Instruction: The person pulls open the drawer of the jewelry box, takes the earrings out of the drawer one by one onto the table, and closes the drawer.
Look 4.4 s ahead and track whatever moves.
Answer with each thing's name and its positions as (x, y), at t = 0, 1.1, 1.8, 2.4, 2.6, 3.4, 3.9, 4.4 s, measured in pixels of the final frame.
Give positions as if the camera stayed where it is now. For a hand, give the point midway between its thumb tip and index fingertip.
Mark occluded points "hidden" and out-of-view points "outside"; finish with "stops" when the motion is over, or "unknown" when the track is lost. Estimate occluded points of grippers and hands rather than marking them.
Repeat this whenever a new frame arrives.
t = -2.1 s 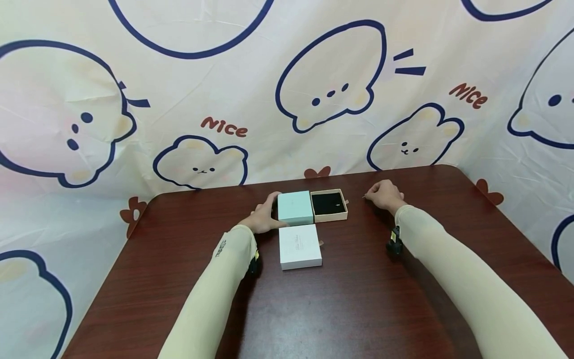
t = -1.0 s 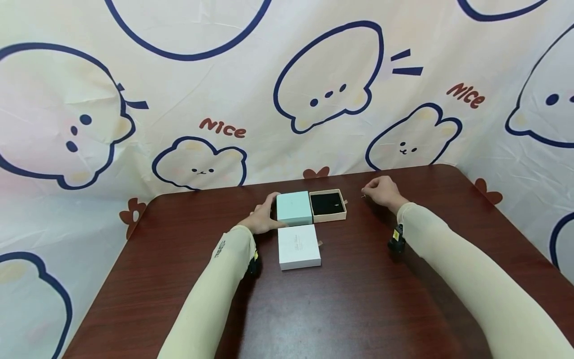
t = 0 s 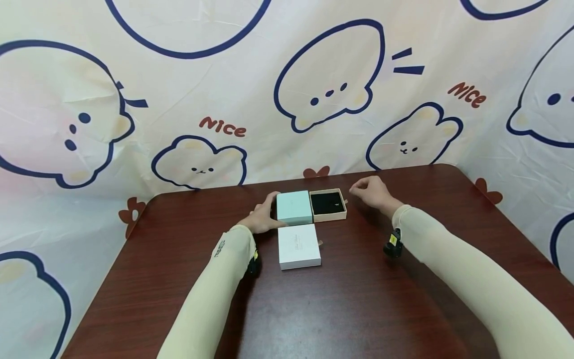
right hand: (346, 190) (333, 197) (334, 201) stops

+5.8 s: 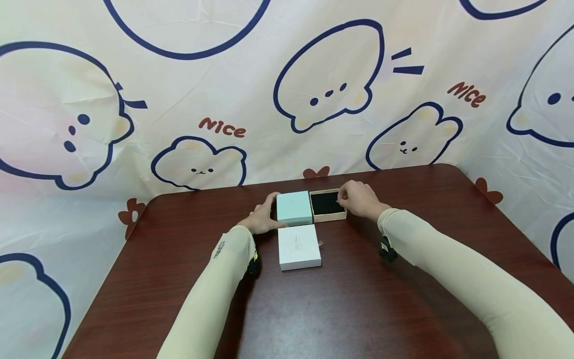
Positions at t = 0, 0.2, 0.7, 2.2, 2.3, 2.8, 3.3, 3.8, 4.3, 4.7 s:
small silver earring: (337, 201) (338, 200) (340, 196) (354, 191) (354, 191) (359, 192) (361, 196) (363, 198) stops
right hand: (333, 201) (334, 200) (335, 196) (351, 191) (351, 191) (355, 193) (357, 195) (359, 198) stops

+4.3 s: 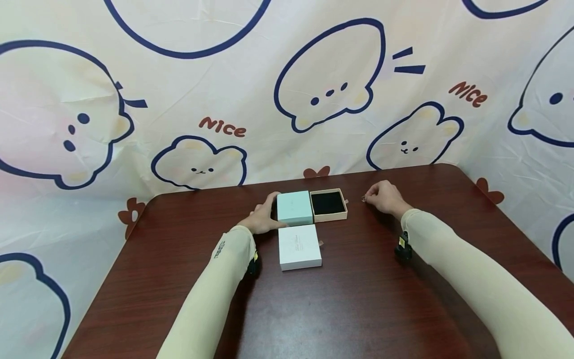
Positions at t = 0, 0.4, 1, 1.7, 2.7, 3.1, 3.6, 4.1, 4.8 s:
right hand: (360, 199) (362, 200) (359, 201) (359, 199) (360, 193) (358, 194) (352, 197) (350, 198) (342, 202)

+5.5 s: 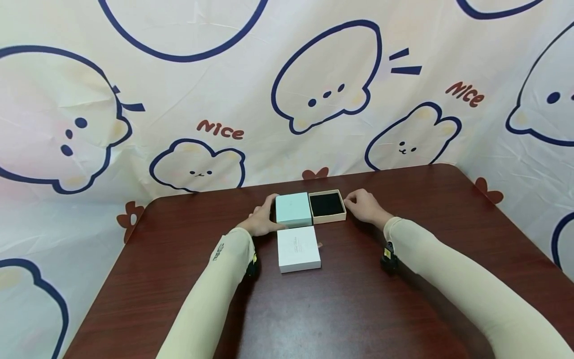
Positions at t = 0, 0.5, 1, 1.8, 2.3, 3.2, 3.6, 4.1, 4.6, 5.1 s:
right hand: (339, 203) (337, 204) (337, 201) (334, 203) (333, 204) (330, 205) stops

